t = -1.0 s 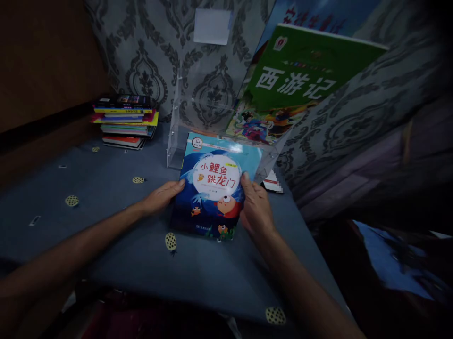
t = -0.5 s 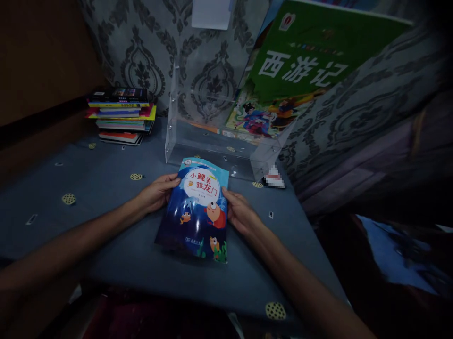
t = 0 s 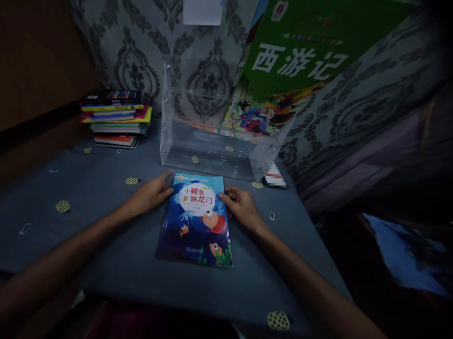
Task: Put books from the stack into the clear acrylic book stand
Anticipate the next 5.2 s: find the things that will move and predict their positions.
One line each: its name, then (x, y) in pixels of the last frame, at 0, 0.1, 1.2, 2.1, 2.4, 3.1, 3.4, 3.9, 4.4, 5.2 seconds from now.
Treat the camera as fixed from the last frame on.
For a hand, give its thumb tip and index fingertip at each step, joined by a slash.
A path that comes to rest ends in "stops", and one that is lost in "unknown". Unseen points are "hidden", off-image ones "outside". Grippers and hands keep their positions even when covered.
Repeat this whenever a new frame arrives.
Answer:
blue carp picture book: (196, 216) (196, 217) (160, 217) (159, 213) (159, 213) (156, 216) (159, 215) (155, 213) (163, 207) (166, 204)
left hand: (175, 191)/(175, 177) (173, 188)/(176, 179) (185, 188)/(183, 185) (200, 211)/(196, 208) (201, 210)/(197, 208) (201, 213)/(197, 209) (200, 215)/(196, 210) (182, 190)/(181, 179) (176, 181)/(171, 176) (179, 181)/(198, 176)
right hand: (217, 194)/(218, 195) (221, 193)/(221, 190) (214, 200)/(205, 196) (219, 199)/(210, 197) (220, 197)/(211, 196) (213, 208)/(208, 209) (209, 215)/(207, 220) (197, 219)/(197, 202) (192, 196)/(193, 183) (198, 190)/(194, 178)

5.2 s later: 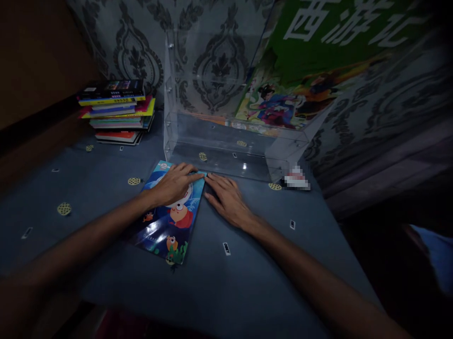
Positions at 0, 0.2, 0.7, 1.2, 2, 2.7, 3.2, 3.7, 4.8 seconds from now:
blue carp picture book: (170, 207) (171, 206) (170, 209) (166, 209) (169, 208) (162, 208) (149, 210) stops
left hand: (185, 182)/(205, 176) (187, 181)/(206, 175) (186, 180)/(204, 174) (162, 175)/(169, 167) (154, 170)/(166, 164) (181, 182)/(183, 182) (197, 211)/(193, 204) (198, 208)/(193, 206) (196, 213)/(193, 203)
right hand: (205, 193)/(201, 178) (205, 193)/(201, 177) (203, 193)/(198, 180) (196, 196)/(198, 179) (194, 197)/(198, 174) (204, 186)/(201, 175) (212, 194)/(202, 194) (219, 192)/(207, 189) (201, 214)/(198, 213)

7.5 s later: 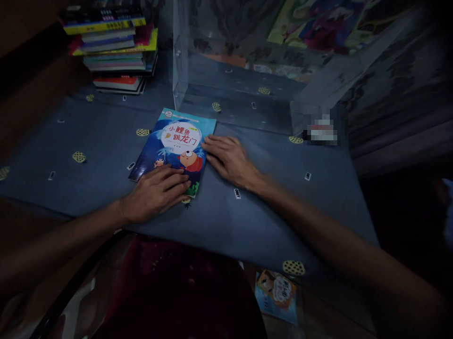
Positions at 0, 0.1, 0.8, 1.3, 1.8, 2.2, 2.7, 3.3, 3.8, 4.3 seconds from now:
blue carp picture book: (176, 152) (176, 152) (175, 152) (175, 152) (173, 154) (175, 154) (173, 154) (190, 157) (207, 148) (222, 129)
left hand: (188, 196)/(191, 186) (187, 196)/(191, 187) (187, 193)/(191, 187) (187, 196)/(192, 187) (186, 191)/(194, 182) (195, 156)/(204, 146) (160, 125)/(156, 110) (161, 120)/(167, 117) (186, 116)/(191, 112) (194, 102)/(201, 102)
right hand: (206, 157)/(196, 149) (205, 171)/(191, 163) (199, 193)/(188, 184) (202, 196)/(188, 195) (202, 203)/(187, 200) (202, 205)/(187, 200) (195, 206)/(187, 201) (207, 178)/(211, 176) (243, 156)/(233, 154) (260, 144)/(247, 146)

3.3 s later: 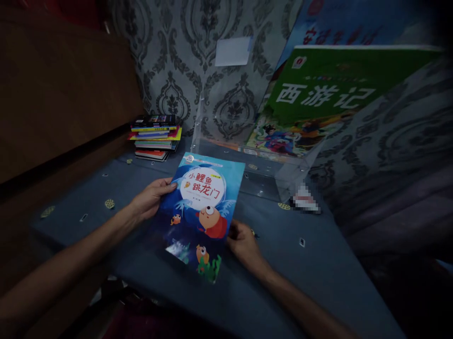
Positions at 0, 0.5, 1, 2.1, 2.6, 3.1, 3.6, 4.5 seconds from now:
blue carp picture book: (198, 213) (211, 209) (222, 197) (211, 223) (210, 222) (208, 222) (189, 215) (190, 215)
left hand: (182, 186)/(186, 183) (199, 187)/(202, 183) (204, 181)/(208, 179) (184, 218)/(201, 217) (218, 204)/(221, 198) (244, 209)/(234, 195) (230, 217)/(228, 212) (233, 211)/(228, 217)
right hand: (210, 233)/(214, 232) (236, 218)/(230, 215) (246, 212)/(240, 210) (241, 231)/(227, 219) (255, 202)/(252, 186) (258, 199)/(251, 194) (247, 208)/(239, 207) (248, 208)/(242, 204)

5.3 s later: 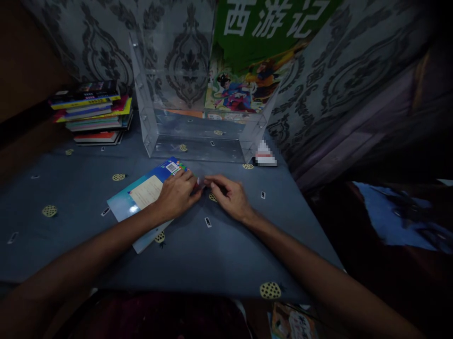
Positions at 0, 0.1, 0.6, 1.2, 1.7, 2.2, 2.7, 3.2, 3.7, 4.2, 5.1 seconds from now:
blue carp picture book: (154, 200) (154, 200) (157, 201) (157, 201) (158, 194) (159, 194) (161, 192) (157, 192) (153, 192) (153, 194) (151, 197)
left hand: (200, 189)/(195, 188) (200, 189)/(196, 188) (174, 187)/(180, 175) (163, 184)/(161, 173) (164, 178)/(162, 170) (174, 174)/(187, 163) (176, 172)/(188, 165) (172, 194)/(184, 195) (163, 223)/(181, 225) (168, 235)/(178, 230) (167, 234)/(173, 228)
right hand: (210, 184)/(201, 180) (208, 188)/(200, 185) (202, 194)/(196, 187) (185, 182)/(179, 172) (187, 174)/(180, 167) (192, 169)/(185, 162) (192, 169)/(185, 163) (186, 172)/(182, 166) (180, 180)/(182, 166) (179, 191)/(174, 186) (179, 238)/(167, 237)

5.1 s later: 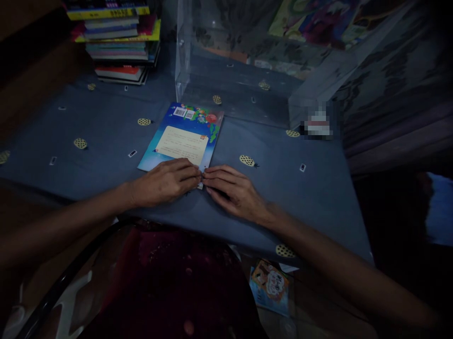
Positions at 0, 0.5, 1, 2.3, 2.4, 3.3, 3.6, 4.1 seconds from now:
blue carp picture book: (183, 143) (182, 143) (181, 144) (181, 147) (181, 147) (174, 208) (173, 211) (175, 207)
left hand: (196, 183)/(201, 181) (196, 185)/(201, 183) (180, 189)/(198, 186) (162, 148)/(172, 137) (166, 146)/(172, 130) (158, 196)/(175, 178) (157, 196)/(174, 181) (150, 169)/(168, 173)
right hand: (207, 189)/(196, 186) (205, 194)/(199, 190) (208, 194)/(200, 189) (213, 134)/(207, 122) (213, 128)/(208, 117) (213, 251)/(208, 193) (203, 228)/(198, 195) (211, 209)/(211, 172)

